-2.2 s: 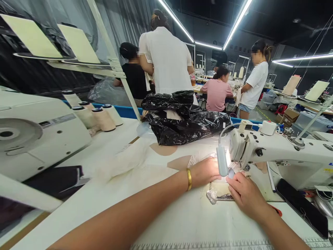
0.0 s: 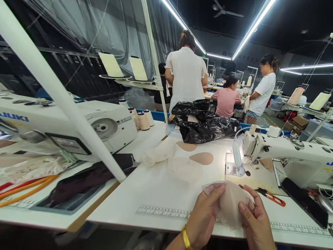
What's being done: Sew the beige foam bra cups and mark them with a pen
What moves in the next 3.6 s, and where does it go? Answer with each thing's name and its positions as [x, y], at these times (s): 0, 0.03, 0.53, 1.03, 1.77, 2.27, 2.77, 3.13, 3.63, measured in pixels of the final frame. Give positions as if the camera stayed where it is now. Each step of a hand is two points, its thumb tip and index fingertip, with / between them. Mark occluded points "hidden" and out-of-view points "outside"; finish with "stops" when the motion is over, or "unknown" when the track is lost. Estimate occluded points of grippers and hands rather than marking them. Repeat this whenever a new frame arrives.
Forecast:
beige foam bra cup with lace: [230, 203] [230, 203] [230, 208] [236, 196] [238, 196] [235, 193] [235, 189] [235, 184] [235, 181]
left hand: [226, 185]/[228, 187] [227, 185]/[229, 187] [235, 229]/[241, 229] [221, 191]/[228, 196] [222, 189]/[228, 194] [220, 183]/[227, 187] unknown
right hand: [242, 202]/[245, 186] [242, 201]/[245, 186] [242, 205]/[235, 195] [245, 181]/[239, 184] [247, 179]/[239, 180] [249, 179]/[240, 179] [248, 181]/[243, 187] [252, 177]/[244, 175] [253, 175]/[245, 173]

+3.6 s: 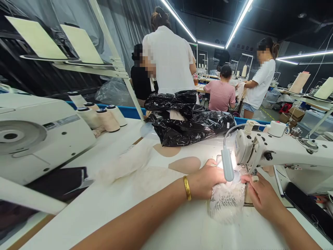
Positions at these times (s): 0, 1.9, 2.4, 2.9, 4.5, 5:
beige foam bra cup with lace: [229, 194] [230, 180] [229, 180] [227, 180] [222, 164] [219, 166]
sheer white lace piece: [154, 181] [154, 181] [154, 181] [154, 181] [154, 181] [158, 195]
right hand: [251, 185]/[241, 183] [243, 187]/[236, 183] [245, 180]/[241, 181] [245, 182]/[241, 181] [241, 186]/[236, 186] [250, 185]/[245, 184]

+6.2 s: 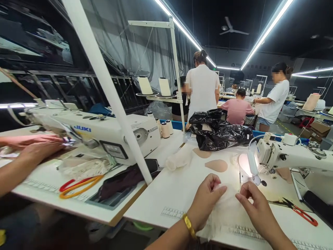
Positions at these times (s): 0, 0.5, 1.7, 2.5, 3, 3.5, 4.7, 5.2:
sheer white lace piece: [227, 208] [231, 208] [235, 202] [231, 193] [238, 190] [241, 179] [240, 171] [239, 170]
beige teardrop foam cup piece: [217, 165] [217, 165] [217, 158] [236, 190] [243, 182] [245, 187] stops
left hand: [227, 187]/[218, 187] [231, 188]/[218, 192] [211, 152]/[212, 153] [237, 212]/[242, 193] [236, 189]/[233, 187] [240, 188]/[239, 192] [247, 186]/[246, 192] [249, 182]/[249, 184]
right hand: [237, 194]/[243, 200] [240, 188]/[243, 193] [244, 182]/[243, 183] unknown

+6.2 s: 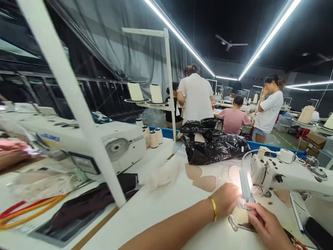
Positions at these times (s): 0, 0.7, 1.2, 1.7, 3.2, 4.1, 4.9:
sheer white lace piece: [233, 199] [233, 223] outside outside [249, 238] [251, 229] [252, 228]
beige teardrop foam cup piece: [238, 204] [237, 229] outside outside [247, 221] [249, 217] [250, 217]

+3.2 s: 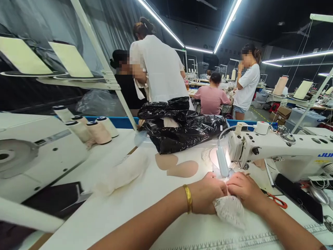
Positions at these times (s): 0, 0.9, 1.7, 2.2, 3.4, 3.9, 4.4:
sheer white lace piece: [229, 208] [231, 199] [232, 199] [231, 193] [228, 190] [232, 184] [231, 180]
beige teardrop foam cup piece: [227, 194] [229, 191] [230, 190] [229, 187] [228, 185] [230, 181] [230, 177]
left hand: [221, 208]/[214, 209] [219, 201]/[219, 206] [219, 201]/[221, 206] [217, 195]/[219, 199] [218, 184]/[216, 190] unknown
right hand: [233, 186]/[229, 194] [240, 185]/[230, 186] [242, 186]/[230, 186] [243, 185]/[231, 185] [241, 192]/[233, 198] [244, 182]/[236, 182] [245, 179]/[237, 177]

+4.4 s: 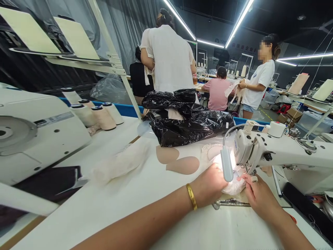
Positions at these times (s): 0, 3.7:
sheer white lace piece: [234, 184] [223, 177]
beige teardrop foam cup piece: [232, 181] [224, 176]
right hand: [249, 185]/[240, 181] [244, 189]/[235, 189]

